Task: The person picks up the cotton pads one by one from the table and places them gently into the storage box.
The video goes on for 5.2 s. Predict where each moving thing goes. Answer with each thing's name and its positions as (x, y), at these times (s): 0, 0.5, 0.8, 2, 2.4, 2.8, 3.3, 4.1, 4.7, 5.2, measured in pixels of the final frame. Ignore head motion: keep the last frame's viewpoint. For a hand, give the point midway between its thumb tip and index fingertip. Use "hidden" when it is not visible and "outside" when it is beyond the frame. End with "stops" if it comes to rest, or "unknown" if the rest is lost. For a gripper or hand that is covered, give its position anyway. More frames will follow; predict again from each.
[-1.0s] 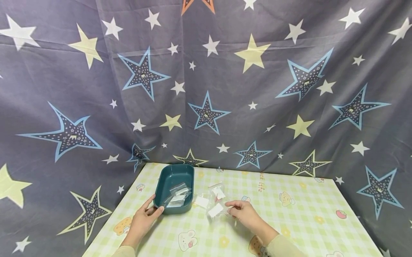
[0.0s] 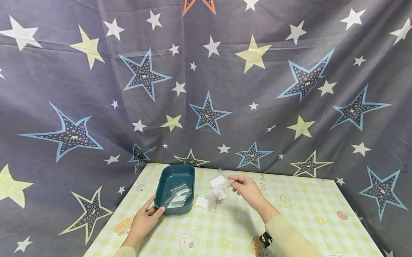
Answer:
cotton pad in clear bag: (218, 182) (209, 174) (200, 174) (183, 186) (181, 187) (180, 187) (175, 188) (173, 193) stops
right hand: (224, 179) (214, 173) (205, 173) (185, 184) (185, 184) (181, 184) (178, 184) (174, 191) (194, 185) (217, 184)

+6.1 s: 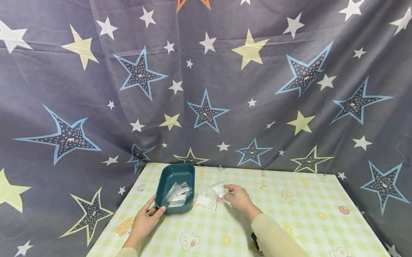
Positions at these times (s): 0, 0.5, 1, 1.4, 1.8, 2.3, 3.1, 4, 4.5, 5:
cotton pad in clear bag: (219, 190) (219, 189) (219, 189) (220, 190) (222, 190) (224, 187) (224, 178) (210, 169) (196, 169) (186, 175)
right hand: (218, 189) (218, 191) (217, 193) (219, 193) (221, 191) (223, 189) (224, 179) (210, 172) (197, 172) (187, 177)

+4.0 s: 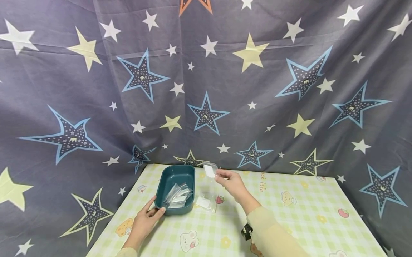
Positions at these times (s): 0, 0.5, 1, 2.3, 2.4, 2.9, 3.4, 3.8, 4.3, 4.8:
cotton pad in clear bag: (210, 170) (196, 170) (186, 176) (180, 180) (177, 187) stops
right hand: (210, 173) (197, 173) (187, 178) (175, 187) (175, 188) (176, 189) (175, 190) (179, 188) (184, 186) (199, 184)

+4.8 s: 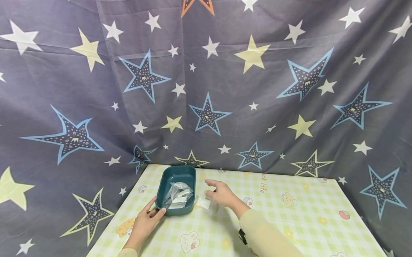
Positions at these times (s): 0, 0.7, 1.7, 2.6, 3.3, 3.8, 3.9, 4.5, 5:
right hand: (200, 185) (216, 186) (215, 196) (211, 196) (207, 198) (208, 198) (208, 198) (212, 197) (213, 194)

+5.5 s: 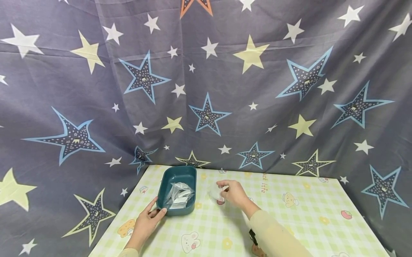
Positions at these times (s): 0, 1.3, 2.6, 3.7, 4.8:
cotton pad in clear bag: (214, 193) (196, 181) (177, 194) (176, 197) (175, 197)
right hand: (213, 188) (195, 178) (181, 188) (180, 191) (219, 191)

